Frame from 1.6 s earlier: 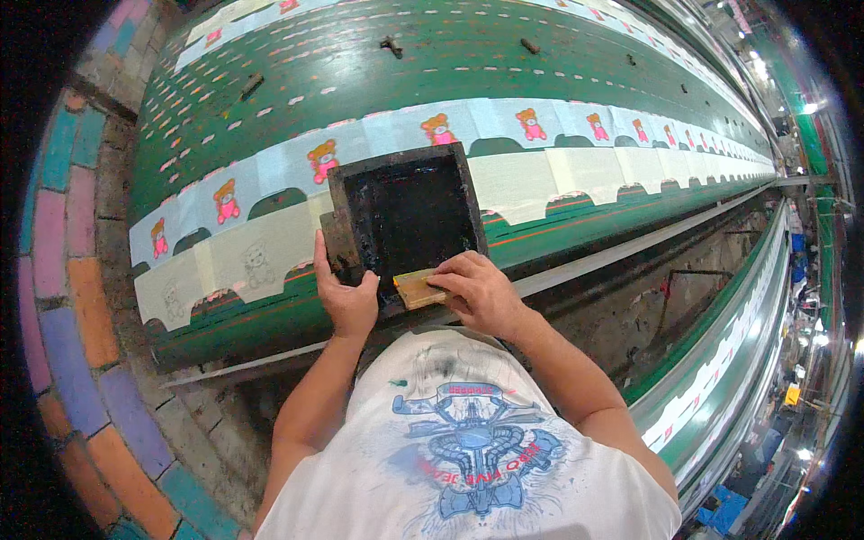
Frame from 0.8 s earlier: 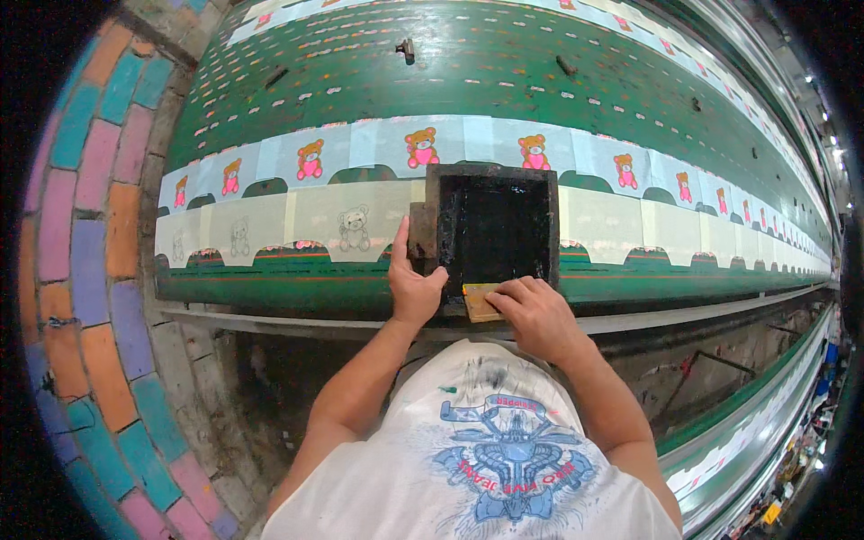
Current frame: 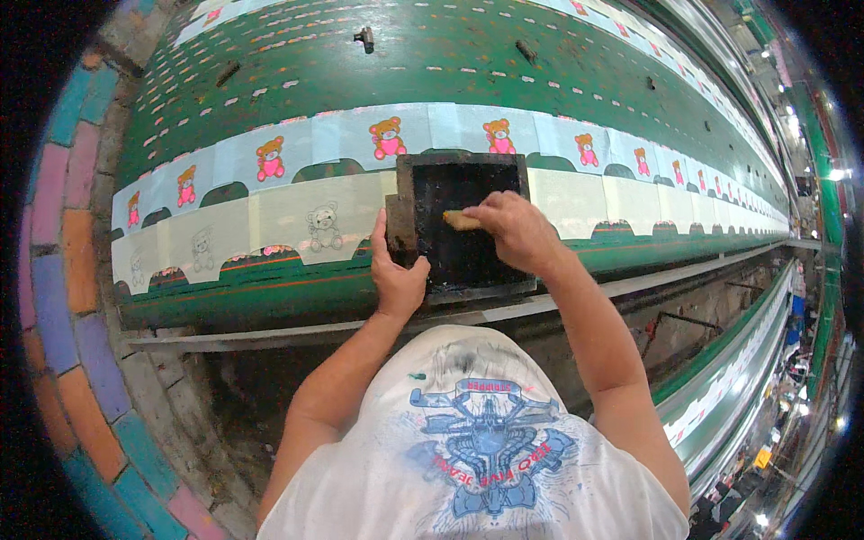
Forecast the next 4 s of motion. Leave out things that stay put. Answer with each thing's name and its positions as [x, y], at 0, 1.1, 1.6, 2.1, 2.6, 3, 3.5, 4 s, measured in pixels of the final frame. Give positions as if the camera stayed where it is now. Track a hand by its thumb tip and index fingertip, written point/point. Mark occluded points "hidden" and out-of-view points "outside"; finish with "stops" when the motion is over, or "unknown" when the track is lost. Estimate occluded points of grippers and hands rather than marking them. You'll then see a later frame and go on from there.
black screen printing frame: [466, 227] [563, 218] [572, 220] [573, 220] [575, 219] [595, 212] [639, 220] [638, 220]
wooden squeegee: [467, 219] [570, 271] [582, 265] [579, 188] [580, 267] [600, 267] [647, 264] [650, 251]
left hand: [419, 258]/[378, 208] [521, 248]/[495, 198] [535, 246]/[506, 199] [535, 243]/[509, 201] [537, 244]/[511, 200] [562, 246]/[541, 197] [612, 242]/[601, 200] [614, 239]/[599, 199]
right hand: [497, 229]/[468, 212] [585, 285]/[582, 265] [601, 273]/[587, 261] [596, 198]/[581, 182] [594, 282]/[583, 263] [613, 282]/[610, 263] [655, 275]/[654, 260] [663, 253]/[653, 246]

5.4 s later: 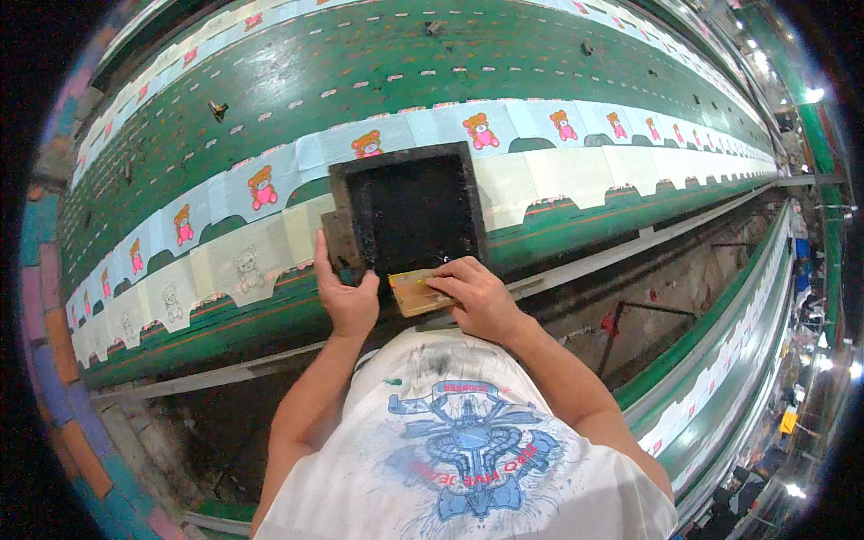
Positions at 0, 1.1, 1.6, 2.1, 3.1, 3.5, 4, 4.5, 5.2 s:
black screen printing frame: [410, 220] [495, 211] [496, 209] [492, 208] [580, 189] [578, 194] [580, 193] [575, 190] [634, 182]
wooden squeegee: [420, 290] [494, 182] [497, 224] [505, 264] [598, 239] [588, 189] [588, 192] [597, 235] [650, 221]
left hand: [367, 272]/[320, 229] [457, 247]/[415, 208] [457, 246]/[416, 209] [451, 248]/[411, 205] [554, 224]/[520, 182] [546, 224]/[515, 185] [550, 222]/[518, 185] [548, 225]/[514, 184] [614, 209]/[595, 171]
right hand: [452, 304]/[431, 283] [519, 184]/[495, 180] [527, 233]/[499, 217] [528, 278]/[512, 258] [611, 251]/[599, 236] [607, 189]/[592, 182] [606, 199]/[587, 186] [613, 248]/[602, 229] [661, 230]/[655, 217]

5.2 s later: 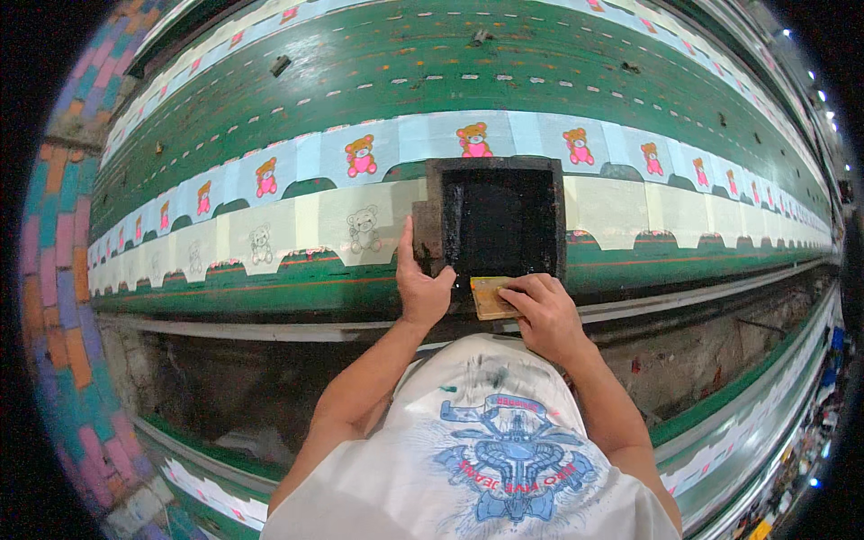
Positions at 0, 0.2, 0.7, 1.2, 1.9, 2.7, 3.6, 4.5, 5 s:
black screen printing frame: [497, 231] [501, 230] [505, 233] [504, 234] [516, 223] [605, 228] [611, 223] [664, 226] [675, 228]
wooden squeegee: [497, 297] [503, 295] [507, 218] [504, 222] [517, 287] [614, 281] [614, 243] [669, 276] [686, 276]
left hand: [446, 267]/[408, 214] [450, 266]/[412, 214] [458, 263]/[420, 213] [458, 264]/[421, 214] [464, 264]/[426, 209] [563, 256]/[534, 206] [573, 250]/[544, 207] [631, 252]/[615, 205] [646, 252]/[629, 209]
right hand: [521, 313]/[504, 292] [524, 311]/[503, 291] [538, 225]/[511, 210] [534, 236]/[506, 216] [543, 308]/[532, 283] [627, 298]/[616, 281] [641, 258]/[618, 237] [680, 289]/[676, 271] [696, 287]/[690, 272]

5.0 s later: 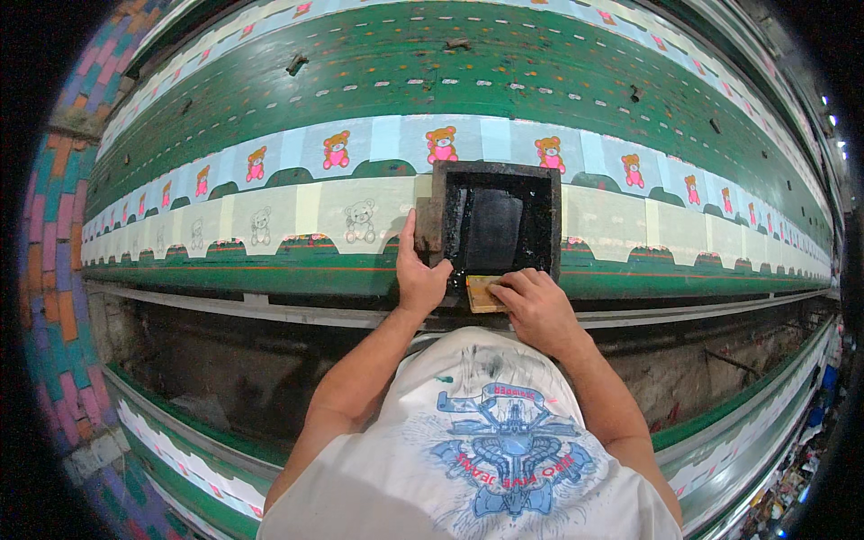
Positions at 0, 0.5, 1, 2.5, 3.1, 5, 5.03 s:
black screen printing frame: [497, 231] [497, 234] [498, 237] [603, 238] [603, 241] [669, 249] [668, 249]
wooden squeegee: [491, 293] [498, 200] [499, 208] [606, 295] [612, 213] [681, 296] [682, 295]
left hand: [444, 260]/[410, 209] [444, 257]/[415, 211] [447, 258]/[419, 212] [560, 265]/[538, 214] [561, 261]/[535, 215] [638, 268]/[622, 224] [638, 267]/[623, 224]
right hand: [514, 310]/[495, 288] [525, 205]/[507, 195] [525, 218]/[503, 202] [620, 310]/[613, 292] [633, 220]/[620, 209] [690, 308]/[686, 295] [691, 304]/[686, 292]

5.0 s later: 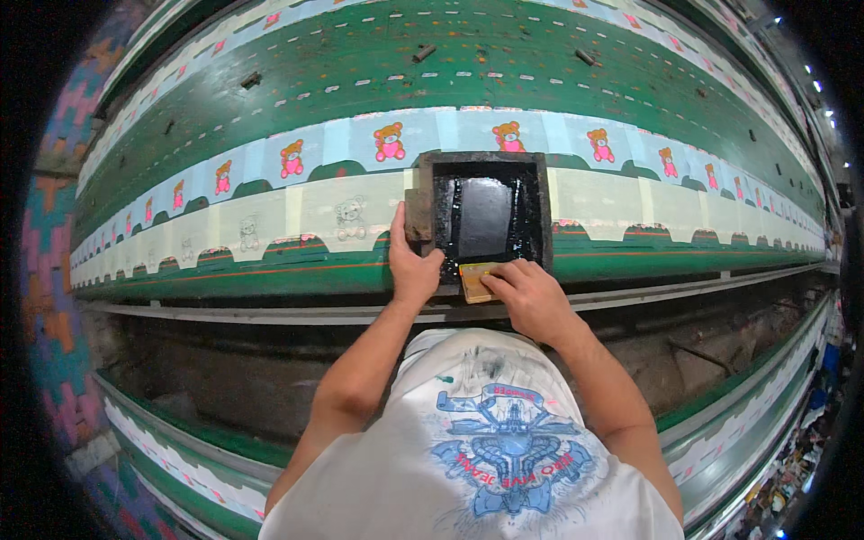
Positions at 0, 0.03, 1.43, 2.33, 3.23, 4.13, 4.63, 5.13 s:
black screen printing frame: [486, 220] [485, 221] [495, 209] [597, 214] [597, 219] [647, 212] [671, 220] [669, 222]
wooden squeegee: [483, 281] [484, 280] [493, 270] [606, 268] [604, 224] [652, 265] [680, 266] [676, 209]
left hand: [434, 249]/[398, 202] [434, 248]/[399, 201] [446, 245]/[411, 192] [558, 239]/[529, 191] [556, 242]/[529, 197] [614, 240]/[595, 191] [641, 240]/[626, 198] [641, 239]/[622, 200]
right hand: [507, 298]/[489, 280] [509, 292]/[491, 276] [522, 288]/[511, 267] [619, 281]/[609, 265] [622, 236]/[606, 219] [664, 282]/[662, 263] [687, 280]/[684, 264] [688, 211]/[680, 206]

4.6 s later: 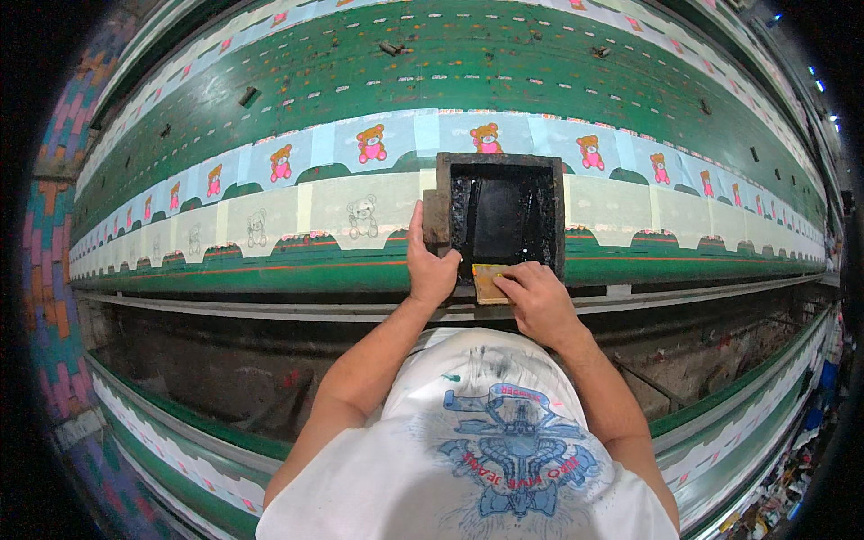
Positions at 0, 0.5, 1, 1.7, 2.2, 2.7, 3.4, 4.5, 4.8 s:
black screen printing frame: [501, 221] [501, 224] [500, 224] [540, 216] [608, 225] [604, 226] [604, 228] [668, 228] [681, 231]
wooden squeegee: [497, 283] [502, 206] [497, 234] [539, 277] [613, 279] [619, 257] [611, 227] [674, 276] [688, 277]
left hand: [450, 250]/[416, 201] [450, 248]/[420, 204] [454, 248]/[420, 203] [491, 247]/[459, 193] [568, 248]/[542, 198] [561, 245]/[536, 197] [566, 248]/[538, 204] [640, 248]/[624, 204] [655, 249]/[640, 206]
right hand: [515, 302]/[500, 280] [523, 208]/[509, 201] [522, 247]/[502, 228] [559, 297]/[554, 275] [626, 296]/[621, 281] [635, 261]/[624, 251] [627, 241]/[613, 223] [686, 288]/[682, 274] [696, 289]/[692, 275]

